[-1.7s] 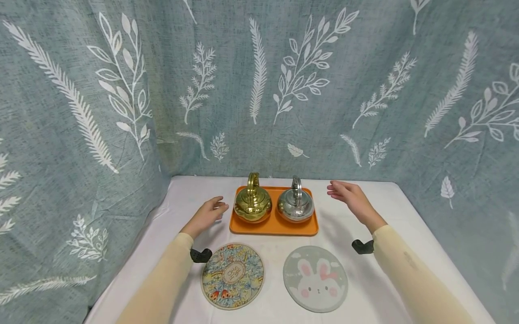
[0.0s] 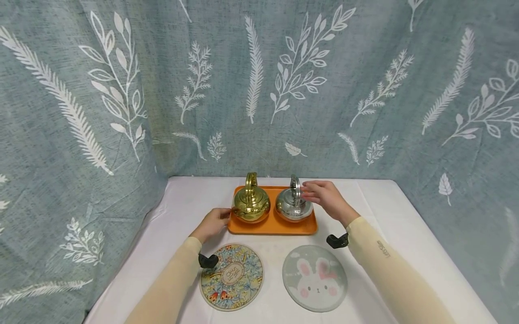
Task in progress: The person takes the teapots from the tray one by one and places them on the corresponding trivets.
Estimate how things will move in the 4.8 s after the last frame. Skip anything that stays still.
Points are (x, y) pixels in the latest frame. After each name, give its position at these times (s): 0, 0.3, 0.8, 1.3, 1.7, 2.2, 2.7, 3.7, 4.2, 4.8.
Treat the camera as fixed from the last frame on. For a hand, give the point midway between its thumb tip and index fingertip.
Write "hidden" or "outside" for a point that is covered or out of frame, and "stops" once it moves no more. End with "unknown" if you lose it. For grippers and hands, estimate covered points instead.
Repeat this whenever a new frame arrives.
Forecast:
silver teapot: (294, 203) (294, 203) (294, 203) (294, 205) (293, 205) (294, 204) (296, 205) (300, 210) (301, 213) (304, 218)
right hand: (293, 183) (287, 186) (284, 185) (285, 186) (285, 186) (285, 185) (289, 184) (293, 188) (295, 190) (299, 195)

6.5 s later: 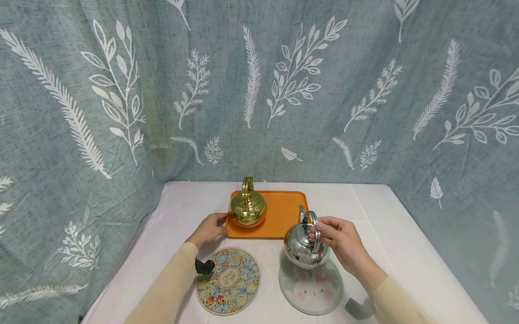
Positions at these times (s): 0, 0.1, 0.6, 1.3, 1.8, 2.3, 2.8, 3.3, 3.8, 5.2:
silver teapot: (307, 244) (307, 246) (307, 253) (308, 260) (308, 261) (309, 265) (311, 268) stops
right hand: (302, 221) (302, 223) (302, 229) (302, 237) (303, 242) (305, 245) (306, 248) (308, 245) (319, 225) (314, 184)

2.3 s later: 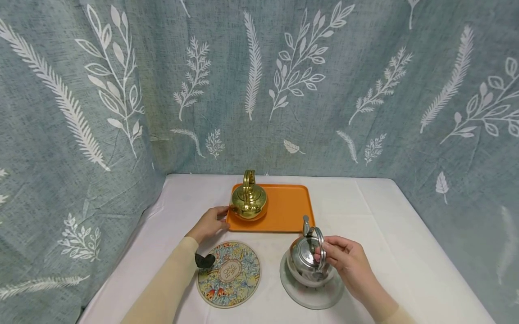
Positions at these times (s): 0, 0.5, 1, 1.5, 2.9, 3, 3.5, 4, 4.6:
right hand: (306, 240) (308, 244) (310, 241) (322, 220) (317, 179) (315, 180) (310, 187) (306, 196) (300, 206)

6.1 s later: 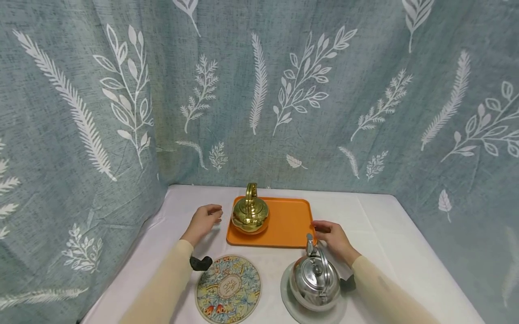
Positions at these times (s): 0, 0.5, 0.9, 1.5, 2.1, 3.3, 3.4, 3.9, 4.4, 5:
gold teapot: (251, 214) (251, 214) (251, 214) (251, 215) (251, 215) (248, 212) (247, 212) (246, 216) (242, 226) (234, 242)
left hand: (214, 208) (228, 188) (236, 185) (240, 186) (242, 186) (239, 183) (239, 183) (237, 184) (233, 194) (225, 210)

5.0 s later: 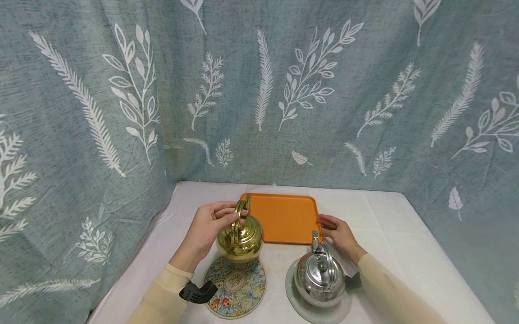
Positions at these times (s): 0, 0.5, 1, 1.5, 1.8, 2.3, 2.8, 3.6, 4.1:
gold teapot: (240, 238) (240, 249) (236, 258) (231, 266) (231, 270) (232, 272) (228, 277) stops
left hand: (231, 206) (229, 218) (226, 226) (221, 233) (221, 237) (223, 240) (220, 245) (218, 245) (211, 240)

